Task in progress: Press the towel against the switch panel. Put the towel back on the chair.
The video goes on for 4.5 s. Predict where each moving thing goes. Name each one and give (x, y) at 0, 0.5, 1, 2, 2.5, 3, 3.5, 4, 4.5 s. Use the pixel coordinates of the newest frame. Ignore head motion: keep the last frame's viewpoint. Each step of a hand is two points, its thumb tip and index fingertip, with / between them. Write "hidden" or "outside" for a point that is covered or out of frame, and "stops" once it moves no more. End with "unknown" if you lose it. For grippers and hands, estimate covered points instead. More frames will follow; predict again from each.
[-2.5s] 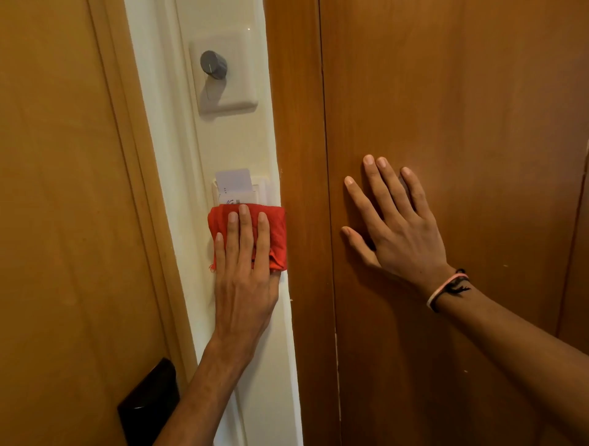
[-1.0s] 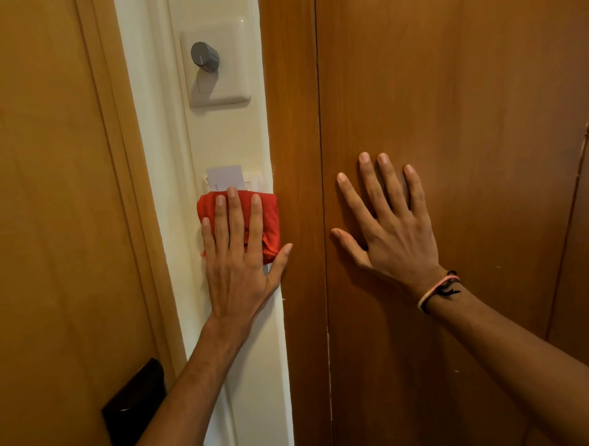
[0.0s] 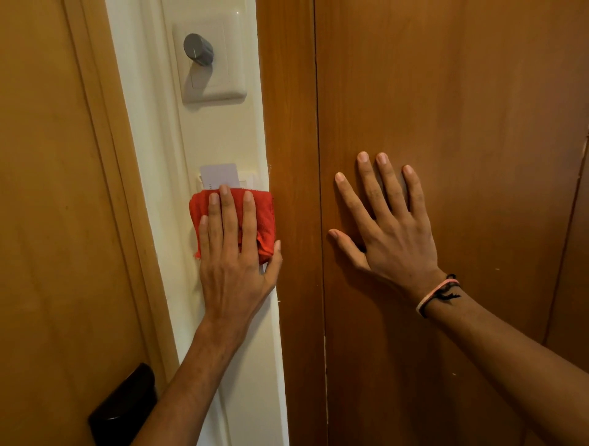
folded red towel: (234, 225) (232, 225) (231, 211) (231, 237) (282, 232) (474, 250) outside outside outside
left hand: (277, 238)/(239, 197) (286, 244)/(238, 198) (291, 233)/(236, 183) (217, 216)/(191, 208) (272, 207)/(241, 198) (467, 247)/(447, 221) outside outside outside
right hand: (335, 225)/(349, 169) (334, 226)/(349, 170) (333, 226)/(349, 169) (232, 215)/(259, 214) (292, 211)/(307, 209) (505, 222)/(511, 216) outside outside outside

